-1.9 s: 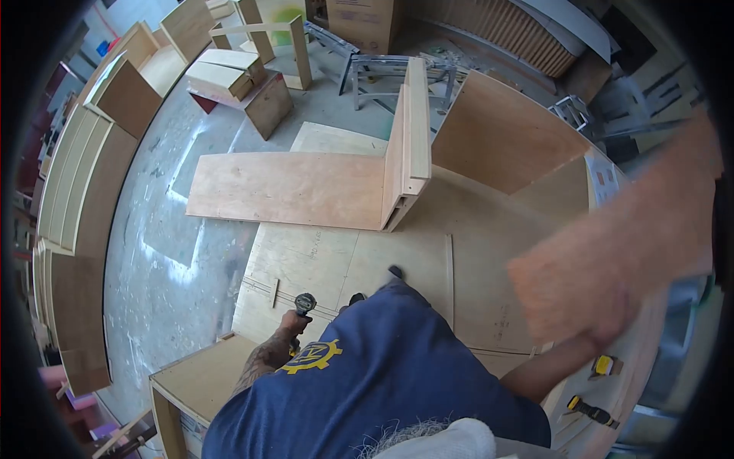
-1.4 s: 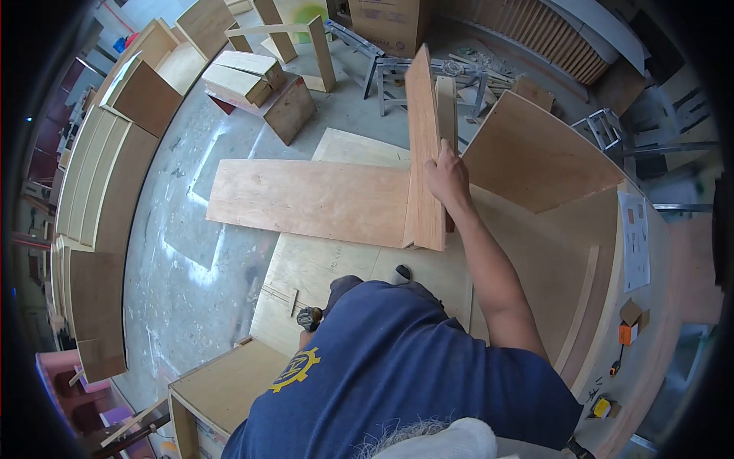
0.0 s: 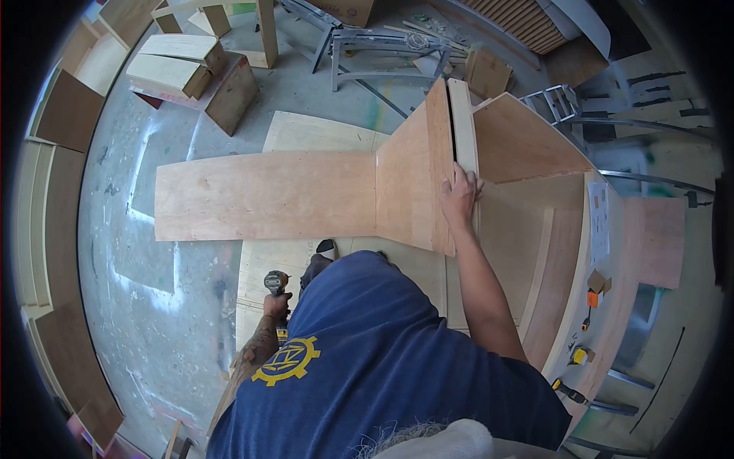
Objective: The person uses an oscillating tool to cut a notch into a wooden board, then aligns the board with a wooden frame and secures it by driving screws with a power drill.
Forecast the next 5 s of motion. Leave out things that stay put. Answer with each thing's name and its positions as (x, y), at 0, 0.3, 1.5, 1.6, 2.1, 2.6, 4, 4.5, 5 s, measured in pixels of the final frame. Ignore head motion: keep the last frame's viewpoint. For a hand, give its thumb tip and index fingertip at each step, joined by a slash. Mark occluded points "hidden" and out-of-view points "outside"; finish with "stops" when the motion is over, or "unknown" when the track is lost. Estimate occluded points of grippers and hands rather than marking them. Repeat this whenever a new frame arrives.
reddish plywood board: (442, 164) (442, 165) (440, 164) (439, 164) (437, 154) (443, 132) (424, 136) (397, 143) (406, 152)
yellow and black cordless impact driver: (276, 290) (279, 288) (274, 266) (280, 254) (415, 141) (441, 137) (441, 141) (413, 134) (424, 133)
small orange and brown cardboard screw box: (596, 287) (596, 287) (596, 287) (596, 287) (596, 287) (596, 287) (603, 293) (582, 304) (583, 302)
left hand: (290, 290)/(288, 296) (293, 292)/(287, 294) (288, 269)/(283, 277) (293, 257)/(287, 263) (433, 156)/(416, 135) (459, 149)/(447, 128) (455, 141)/(443, 147) (430, 133)/(416, 135) (441, 140)/(416, 134)
right hand: (446, 180)/(456, 161) (446, 181)/(458, 160) (452, 184)/(463, 164) (457, 181)/(470, 160) (455, 180)/(461, 159) (471, 166)/(479, 165) (599, 297)/(609, 300) (591, 296)/(590, 295) (591, 297)/(590, 297)

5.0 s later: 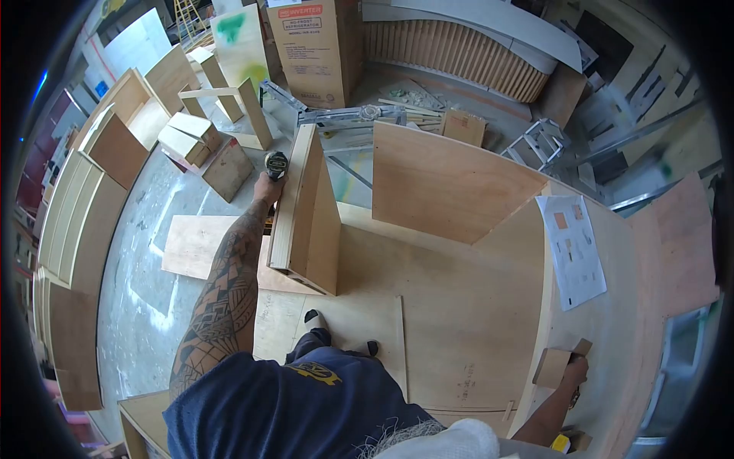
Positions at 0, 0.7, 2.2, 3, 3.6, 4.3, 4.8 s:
reddish plywood board: (284, 195) (285, 196) (265, 190) (266, 206) stops
yellow and black cordless impact driver: (275, 172) (277, 170) (261, 188) (229, 259) stops
small orange and brown cardboard screw box: (562, 365) (561, 365) (530, 364) (530, 364) (530, 364) (530, 364) hidden
left hand: (287, 175)/(275, 175) (286, 175)/(272, 176) (269, 186)/(267, 180) (237, 258)/(239, 256) (239, 255)/(243, 250) stops
right hand: (576, 356)/(578, 357) (588, 363)/(589, 367) (271, 196)/(279, 199) (279, 189)/(283, 192) (275, 190)/(280, 191) (275, 193)/(283, 192) (281, 200)/(288, 187)

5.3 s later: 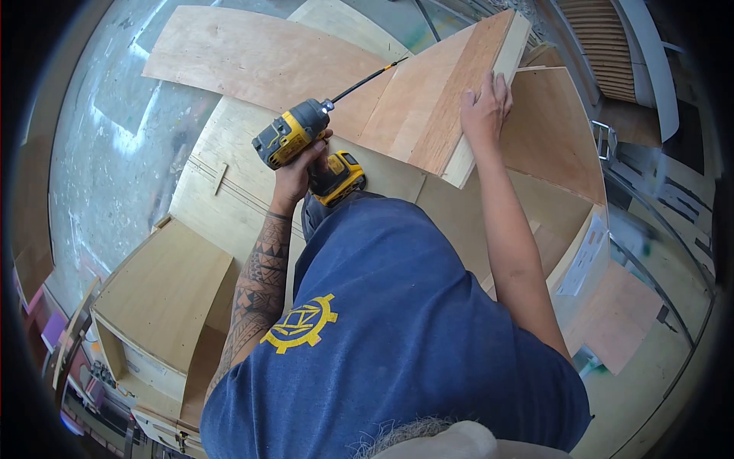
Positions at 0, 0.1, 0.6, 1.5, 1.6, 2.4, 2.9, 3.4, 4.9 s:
reddish plywood board: (461, 92) (462, 91) (457, 94) (453, 95) (452, 94) (451, 96) stops
left hand: (321, 140)/(328, 130) (319, 141)/(324, 130) (317, 142)/(322, 132) (322, 145)/(326, 134) (322, 145)/(326, 133) (322, 146)/(327, 134) (323, 146)/(326, 134) (322, 148)/(327, 136) (311, 153)/(316, 155)
right hand: (470, 89)/(489, 67) (470, 89)/(489, 69) (469, 93)/(487, 75) (468, 90)/(486, 70) (468, 89)/(486, 68) (466, 93)/(484, 72) (466, 93)/(485, 73) (466, 89)/(483, 69) (455, 93)/(494, 89)

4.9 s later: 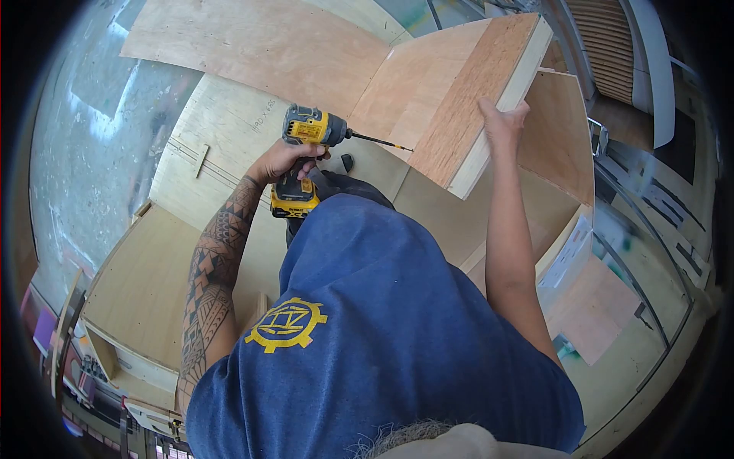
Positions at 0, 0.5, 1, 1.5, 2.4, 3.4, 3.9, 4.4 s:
reddish plywood board: (474, 101) (473, 99) (472, 97) (471, 102) (470, 90) (461, 64) stops
yellow and black cordless impact driver: (307, 138) (307, 137) (313, 132) (319, 132) (281, 107) (292, 165) (297, 189) (292, 209)
small orange and brown cardboard screw box: hidden hidden hidden hidden (546, 325) (528, 359) (518, 337) (518, 338)
left hand: (321, 147)/(325, 148) (323, 145)/(325, 150) (329, 141)/(325, 152) (334, 141)/(330, 153) (295, 106)/(300, 118) (346, 144)/(334, 150) (310, 198)/(300, 204) (298, 222)/(288, 228)
right hand: (480, 96)/(517, 95) (479, 96)/(512, 100) (479, 97)/(510, 102) (478, 95)/(509, 103) (468, 90)/(510, 99) (511, 343)/(512, 343) (517, 318)/(518, 320) (515, 323)/(518, 320)

